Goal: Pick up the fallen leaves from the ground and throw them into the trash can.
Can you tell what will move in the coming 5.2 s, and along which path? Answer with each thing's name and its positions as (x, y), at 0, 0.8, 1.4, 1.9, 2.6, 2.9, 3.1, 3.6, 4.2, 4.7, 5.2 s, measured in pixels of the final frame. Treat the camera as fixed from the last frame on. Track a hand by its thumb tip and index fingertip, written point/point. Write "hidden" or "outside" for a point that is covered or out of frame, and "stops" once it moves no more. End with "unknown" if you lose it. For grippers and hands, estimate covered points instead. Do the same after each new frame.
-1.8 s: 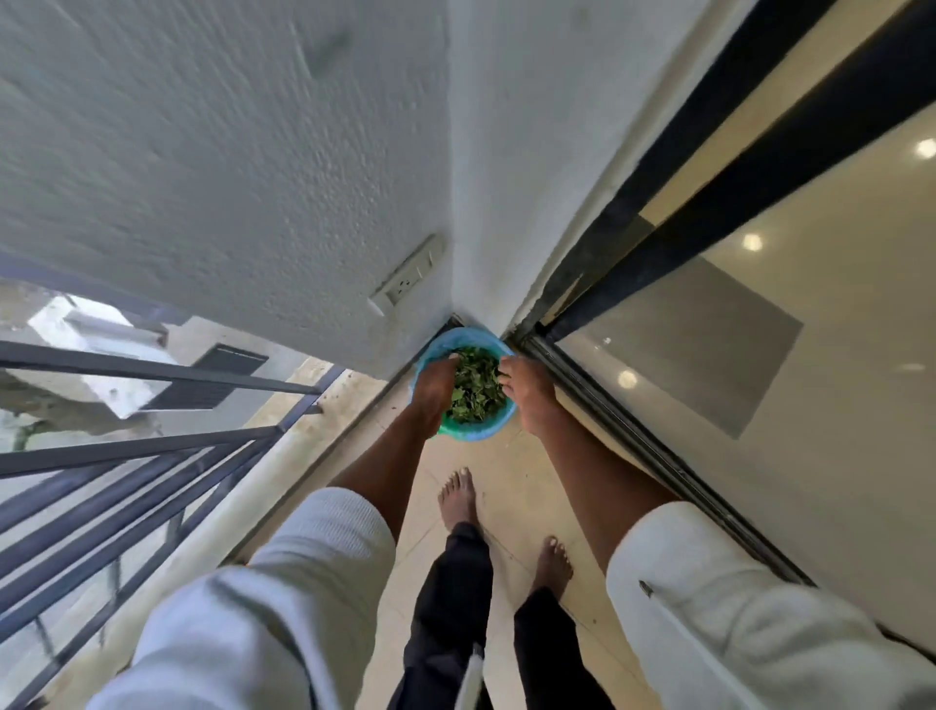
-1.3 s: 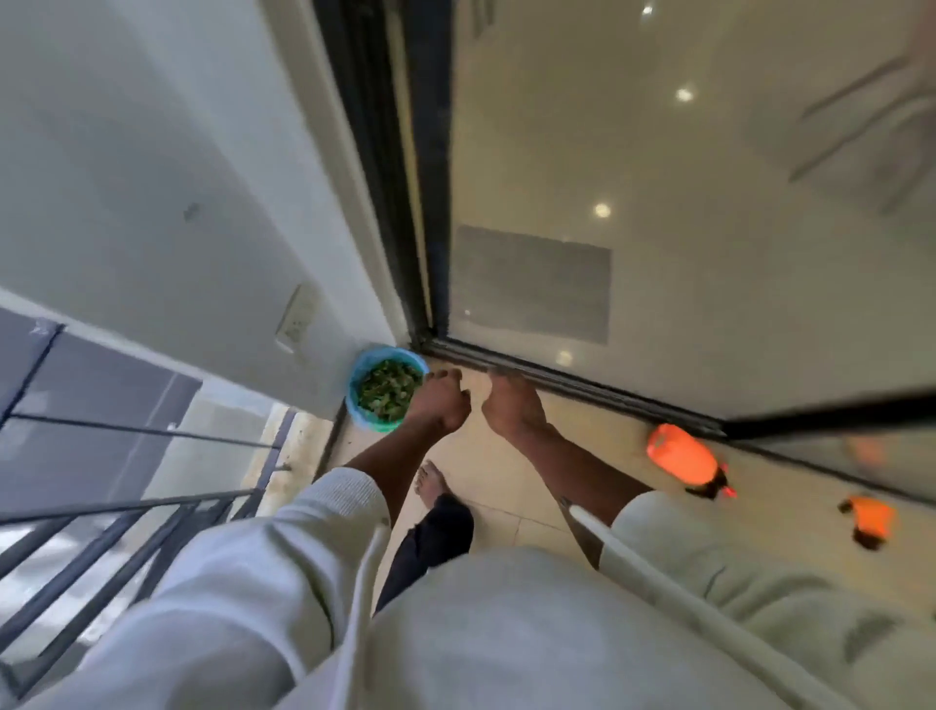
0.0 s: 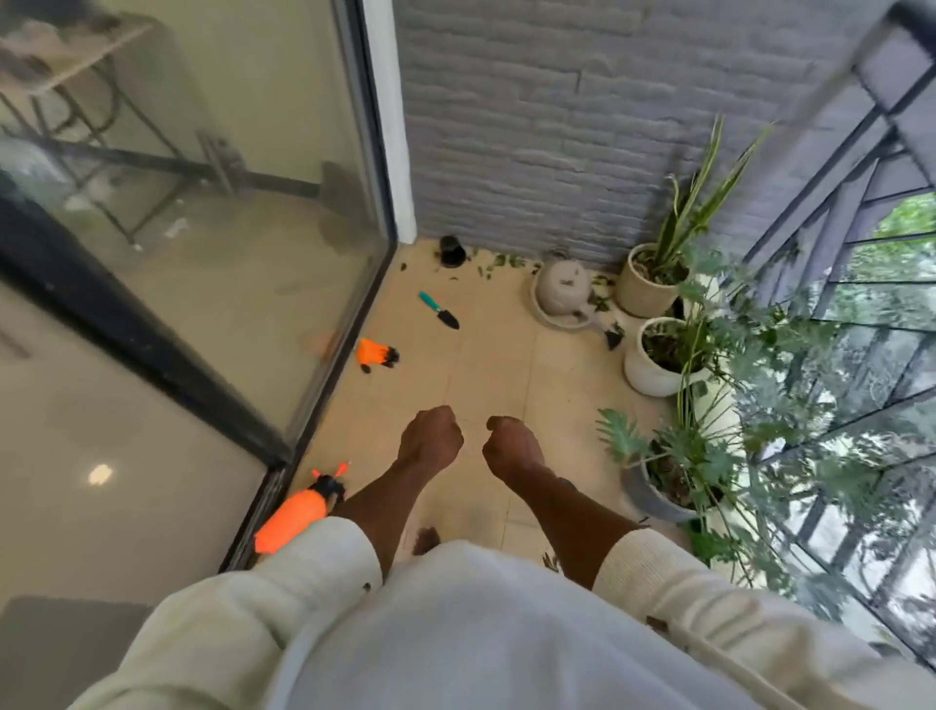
small black plastic pot: (452, 250) (452, 250) (452, 250) (452, 250) (452, 250) (452, 250) (452, 250) (452, 250) (452, 250) (453, 233) (468, 211)
bunch of green leaves: (506, 262) (506, 262) (506, 262) (506, 262) (506, 262) (506, 262) (506, 262) (506, 262) (506, 262) (506, 262) (434, 292)
left hand: (449, 428)/(450, 428) (476, 229)/(476, 235) (477, 177)/(476, 181) (437, 156)/(438, 163) (436, 218)/(436, 222) (435, 263)/(433, 266) (436, 269)/(430, 269) (436, 268)/(436, 268) (405, 264)/(407, 266) (411, 260)/(412, 261) (434, 265)/(433, 267)
right hand: (500, 443)/(493, 432) (523, 234)/(514, 237) (516, 177)/(507, 182) (485, 150)/(478, 156) (463, 219)/(463, 223) (460, 267)/(461, 269) (455, 274)/(460, 273) (449, 270)/(449, 271) (421, 260)/(419, 258) (430, 256)/(429, 257) (442, 265)/(443, 262)

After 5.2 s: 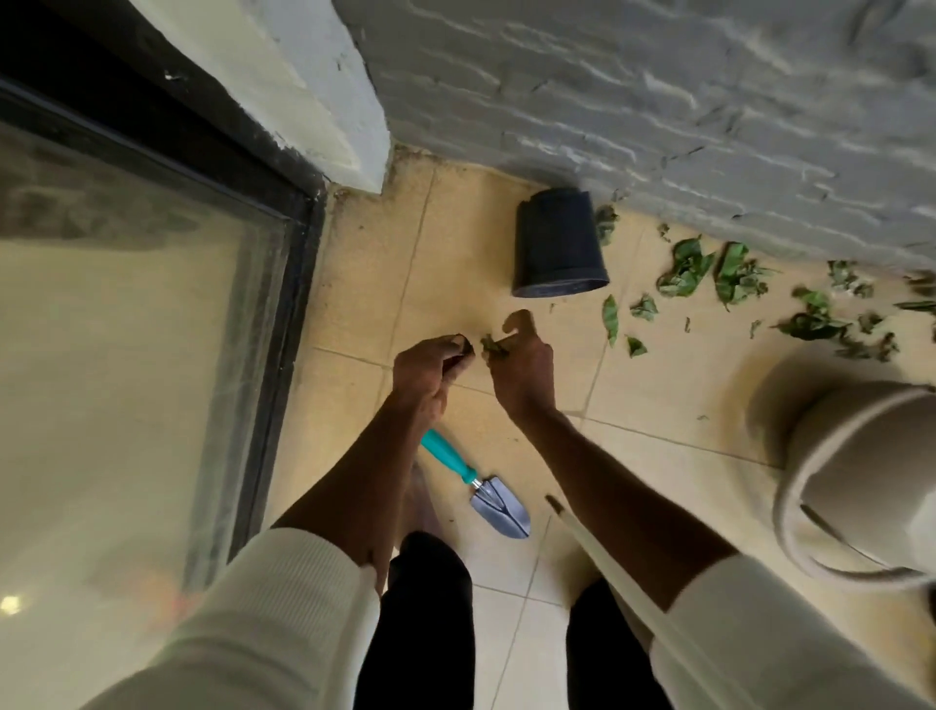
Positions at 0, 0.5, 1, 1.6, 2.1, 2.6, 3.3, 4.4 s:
bunch of green leaves: (462, 347) (596, 387) (570, 357) (546, 359) (558, 360) (581, 350) (599, 353) (621, 369)
left hand: (462, 347)/(460, 341) (673, 382)/(676, 381) (612, 359)/(622, 344) (583, 349)/(590, 336) (599, 348)/(605, 338) (632, 337)/(635, 325) (654, 341)/(659, 329) (697, 344)/(705, 351)
right hand: (494, 346)/(498, 330) (666, 401)/(658, 395) (670, 361)/(669, 298) (618, 349)/(607, 343) (665, 351)/(655, 298) (708, 294)/(696, 287) (762, 321)/(796, 245) (697, 360)/(679, 361)

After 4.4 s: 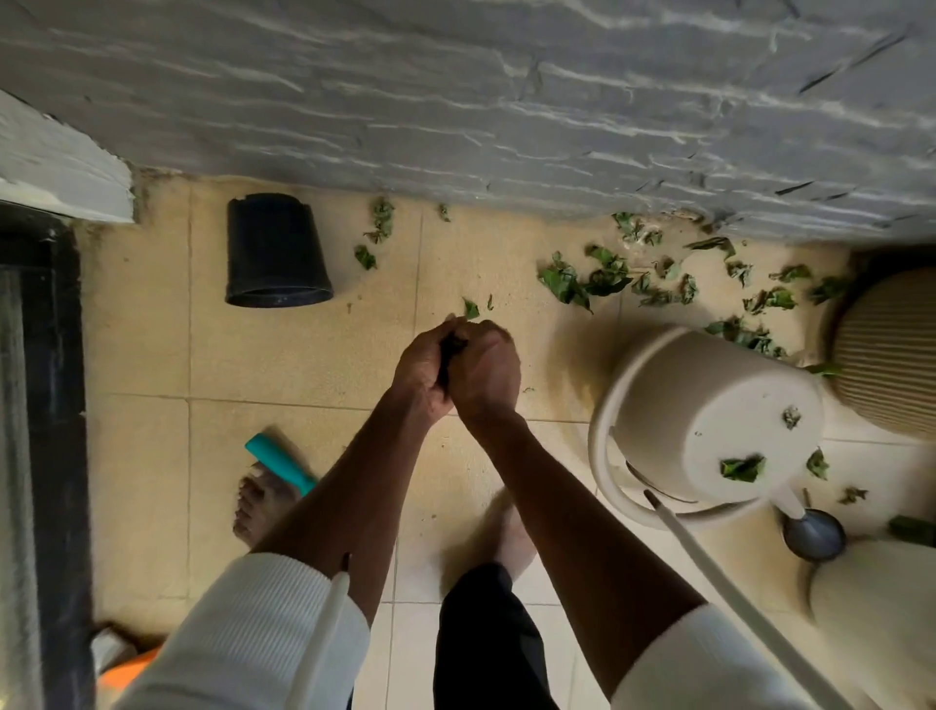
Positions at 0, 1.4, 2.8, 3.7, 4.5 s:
bunch of green leaves: (450, 354) (404, 357) (432, 367) (359, 352) (335, 359)
left hand: (459, 321)/(475, 326) (416, 334)/(413, 333) (444, 345)/(439, 346) (372, 327)/(365, 328) (344, 333)/(341, 331)
right hand: (464, 337)/(452, 340) (484, 324)/(481, 292) (533, 357)/(527, 328) (432, 311)/(419, 274) (431, 254)/(428, 215)

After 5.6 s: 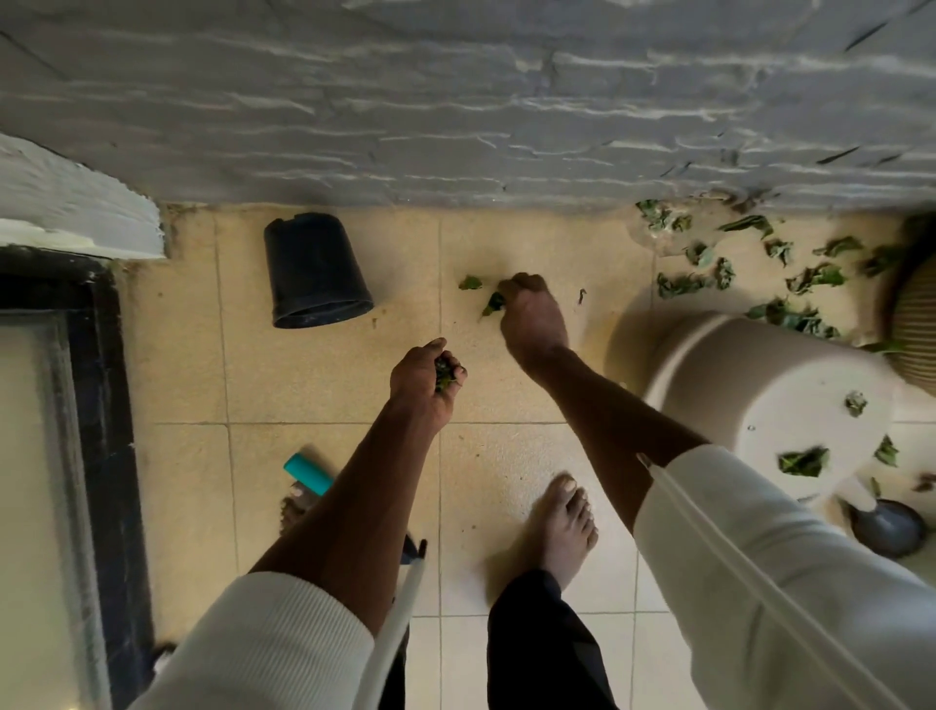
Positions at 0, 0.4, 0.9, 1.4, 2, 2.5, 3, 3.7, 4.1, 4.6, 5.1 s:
bunch of green leaves: (443, 373) (431, 377) (467, 377) (430, 395) (449, 398) (666, 481) (887, 663) outside (911, 516) (904, 489) (786, 438)
left hand: (456, 346)/(449, 347) (441, 351)/(434, 352) (479, 354)/(472, 353) (442, 369)/(435, 371) (454, 379)/(455, 363) (668, 442)/(678, 432) (892, 617)/(899, 593) outside (923, 493)/outside (919, 417)/outside (796, 361)/(813, 406)
right hand: (515, 300)/(501, 278) (486, 325)/(479, 305) (593, 309)/(594, 294) (476, 334)/(465, 318) (491, 404)/(498, 383) (662, 487)/(665, 490) outside/(918, 690) outside outside (908, 504)/(904, 483) (885, 482)/(898, 449)

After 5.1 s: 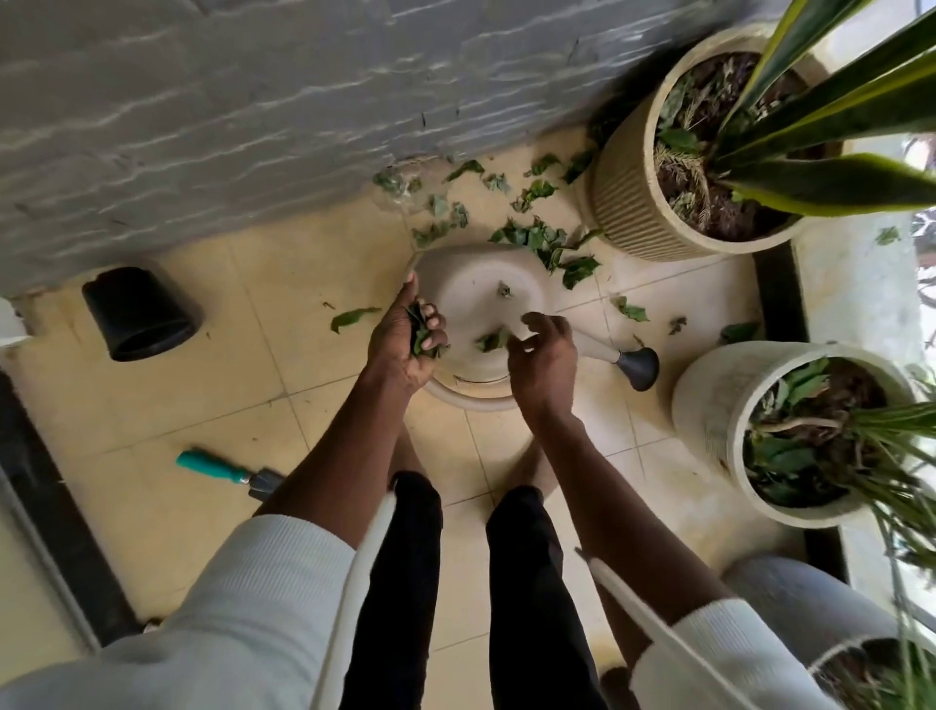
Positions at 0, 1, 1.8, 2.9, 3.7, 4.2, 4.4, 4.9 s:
beige watering can: (480, 310) (480, 310) (480, 310) (480, 310) (480, 310) (477, 350) (422, 383) (422, 383)
bunch of green leaves: (421, 331) (419, 335) (405, 341) (340, 350) (570, 337) (558, 253) (538, 300) (573, 313)
left hand: (416, 277)/(422, 304) (422, 284)/(424, 307) (401, 298)/(405, 317) (320, 309)/(347, 324) (588, 298)/(576, 322) (579, 218)/(578, 222) (555, 269)/(551, 277) (594, 288)/(585, 294)
right hand: (514, 339)/(525, 314) (495, 314)/(488, 285) (478, 303)/(474, 285) (341, 322)/(349, 314) (624, 323)/(602, 308) (546, 305)/(542, 306) (564, 337)/(550, 341) (616, 308)/(643, 295)

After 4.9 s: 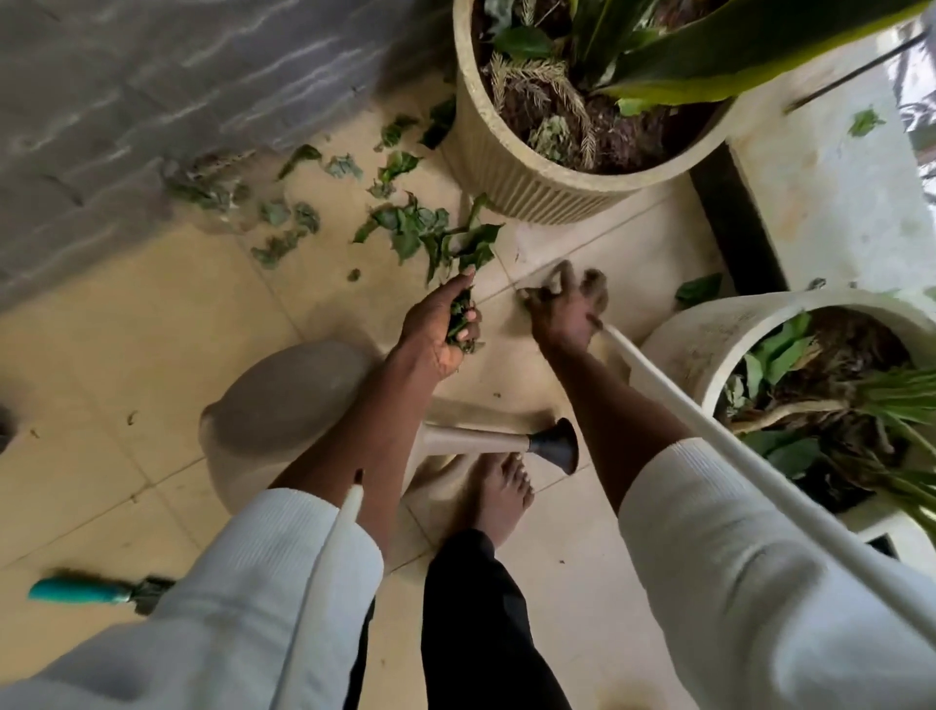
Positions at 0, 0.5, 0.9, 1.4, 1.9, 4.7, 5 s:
bunch of green leaves: (461, 316) (436, 339) (392, 330) (378, 342) (358, 330) (197, 310) (239, 290)
left hand: (480, 277)/(471, 288) (450, 296)/(439, 311) (397, 287)/(393, 301) (382, 298)/(376, 320) (363, 286)/(354, 301) (177, 298)/(191, 294) (232, 273)/(234, 270)
right hand: (530, 294)/(563, 270) (589, 309)/(611, 285) (553, 344)/(550, 341) (449, 358)/(441, 341) (448, 275)/(443, 264) (337, 262)/(335, 222) (346, 283)/(323, 269)

